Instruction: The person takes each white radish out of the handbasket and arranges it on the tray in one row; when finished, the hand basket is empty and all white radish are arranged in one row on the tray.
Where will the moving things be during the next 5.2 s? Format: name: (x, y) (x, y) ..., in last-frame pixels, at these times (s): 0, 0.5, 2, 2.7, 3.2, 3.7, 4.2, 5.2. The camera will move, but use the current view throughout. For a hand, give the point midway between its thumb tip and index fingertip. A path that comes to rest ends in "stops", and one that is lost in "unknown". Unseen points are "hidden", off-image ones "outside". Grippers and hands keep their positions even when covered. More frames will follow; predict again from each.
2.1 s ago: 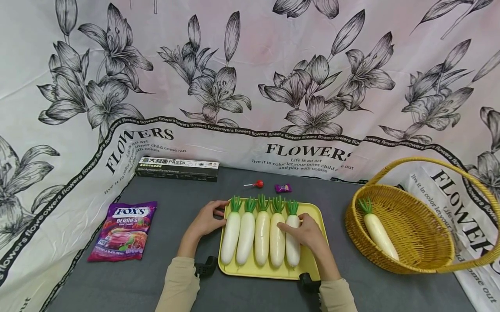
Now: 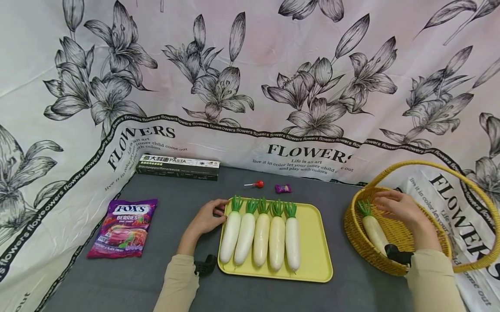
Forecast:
white radish with green leaves: (376, 233) (377, 235) (379, 219) (345, 225) (323, 233) (311, 242) stops
right hand: (377, 196) (379, 222) (384, 209) (348, 213) (325, 221) (315, 230) (313, 233) (302, 233)

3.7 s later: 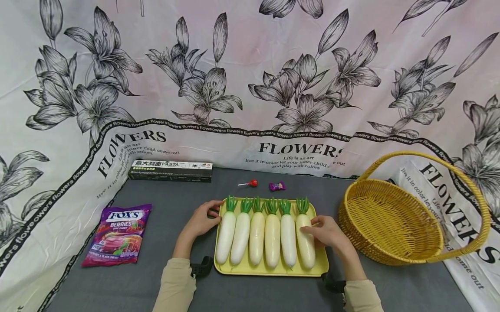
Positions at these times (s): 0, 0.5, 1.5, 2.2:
right hand: (309, 226) (307, 229) (296, 229) unknown

